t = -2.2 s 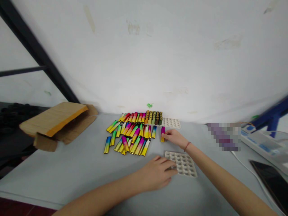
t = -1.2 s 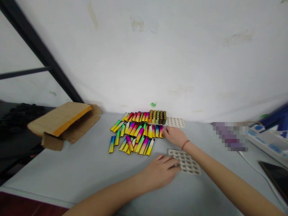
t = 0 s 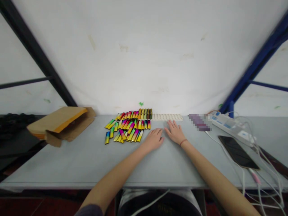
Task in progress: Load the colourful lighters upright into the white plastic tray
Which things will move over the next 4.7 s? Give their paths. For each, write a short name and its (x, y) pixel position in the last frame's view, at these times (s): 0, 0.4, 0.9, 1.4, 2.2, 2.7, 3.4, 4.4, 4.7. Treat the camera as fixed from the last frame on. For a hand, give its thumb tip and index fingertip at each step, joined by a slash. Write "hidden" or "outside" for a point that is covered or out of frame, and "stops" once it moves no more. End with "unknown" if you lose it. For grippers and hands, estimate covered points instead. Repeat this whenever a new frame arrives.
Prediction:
white plastic tray: (175, 117) (175, 117) (175, 117) (175, 117) (175, 117) (175, 132) (168, 134) stops
silver and gold lighter: (140, 136) (140, 136) (140, 136) (140, 136) (140, 136) (140, 136) hidden (149, 128) (148, 128)
left hand: (163, 137)/(164, 131) (162, 137)/(163, 131) (162, 138)/(163, 132) (162, 134)/(161, 137) (160, 134)/(161, 135) (166, 138)/(167, 133) (146, 133)/(144, 132) (147, 122)/(149, 131) (146, 124)/(148, 131)
right hand: (166, 128)/(167, 122) (165, 133)/(163, 129) unknown

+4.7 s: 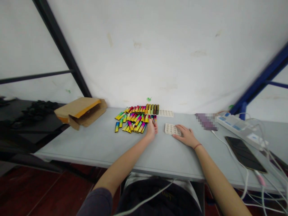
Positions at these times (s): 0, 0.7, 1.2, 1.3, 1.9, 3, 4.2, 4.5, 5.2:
white plastic tray: (174, 129) (170, 133) (171, 134) (171, 134) (171, 134) (168, 133) stops
silver and gold lighter: (153, 122) (166, 124) (176, 125) stops
right hand: (174, 135)/(174, 127) (174, 140)/(176, 129) (171, 141)/(172, 128) stops

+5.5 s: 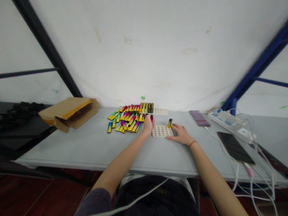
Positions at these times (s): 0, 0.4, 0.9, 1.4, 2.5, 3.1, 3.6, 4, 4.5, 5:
magenta and gold lighter: (152, 119) (152, 120) (154, 121) (155, 121) (170, 124) stops
blue and gold lighter: (147, 117) (147, 117) (147, 117) (147, 117) (147, 117) (147, 117) (147, 117) (152, 120) (153, 119) (151, 119)
left hand: (149, 112)/(151, 121) (150, 111)/(152, 121) (152, 110)/(155, 121) (154, 112)/(155, 122) (172, 127)/(171, 126) (170, 127)/(168, 123) (149, 119)/(149, 120) (150, 122)/(151, 120) (154, 115)/(156, 117) (148, 109)/(152, 119)

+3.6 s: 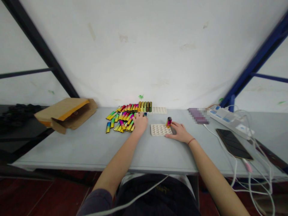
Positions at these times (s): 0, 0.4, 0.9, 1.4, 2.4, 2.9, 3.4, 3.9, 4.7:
blue and gold lighter: (145, 115) (150, 119) (152, 117) (149, 118) (148, 118) (164, 120) (168, 124) stops
silver and gold lighter: (139, 117) (139, 117) (139, 117) (139, 117) (139, 117) (139, 117) (139, 117) (139, 117) (141, 110)
left hand: (147, 118)/(148, 119) (149, 121)/(150, 119) (152, 113)/(155, 116) (147, 108)/(150, 118) (147, 109)/(149, 118) (166, 121)/(167, 119) (170, 126)/(171, 121) (161, 119)/(161, 115) (144, 110)/(144, 107)

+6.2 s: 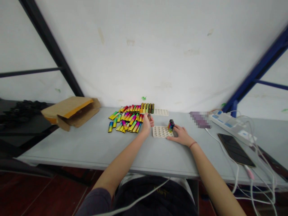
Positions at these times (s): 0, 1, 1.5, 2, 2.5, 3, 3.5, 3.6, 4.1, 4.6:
magenta and gold lighter: (144, 118) (144, 118) (144, 118) (144, 118) (150, 119) (151, 120) (152, 120) (152, 120) (149, 120) (150, 119)

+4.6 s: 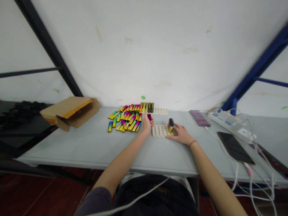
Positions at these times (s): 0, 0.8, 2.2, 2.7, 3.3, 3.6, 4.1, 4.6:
white plastic tray: (162, 131) (163, 131) (164, 125) (163, 125) (164, 125) (164, 124) (164, 125) (163, 127)
magenta and gold lighter: (149, 118) (171, 129) (172, 126) stops
magenta and gold lighter: hidden (140, 117) (140, 117) (141, 113) (149, 118) stops
left hand: (148, 111)/(151, 118) (174, 132)/(175, 127) (142, 126)/(138, 124) (141, 112)/(141, 113) (146, 107)/(150, 116) (146, 111)/(149, 119) (146, 113)/(149, 120) (149, 111)/(151, 118)
right hand: (167, 137)/(169, 131) (167, 137)/(168, 127) (167, 130)/(171, 123) (166, 130)/(170, 124) (167, 130)/(171, 124) (167, 130)/(171, 124) (167, 130)/(171, 124) (167, 133)/(169, 124)

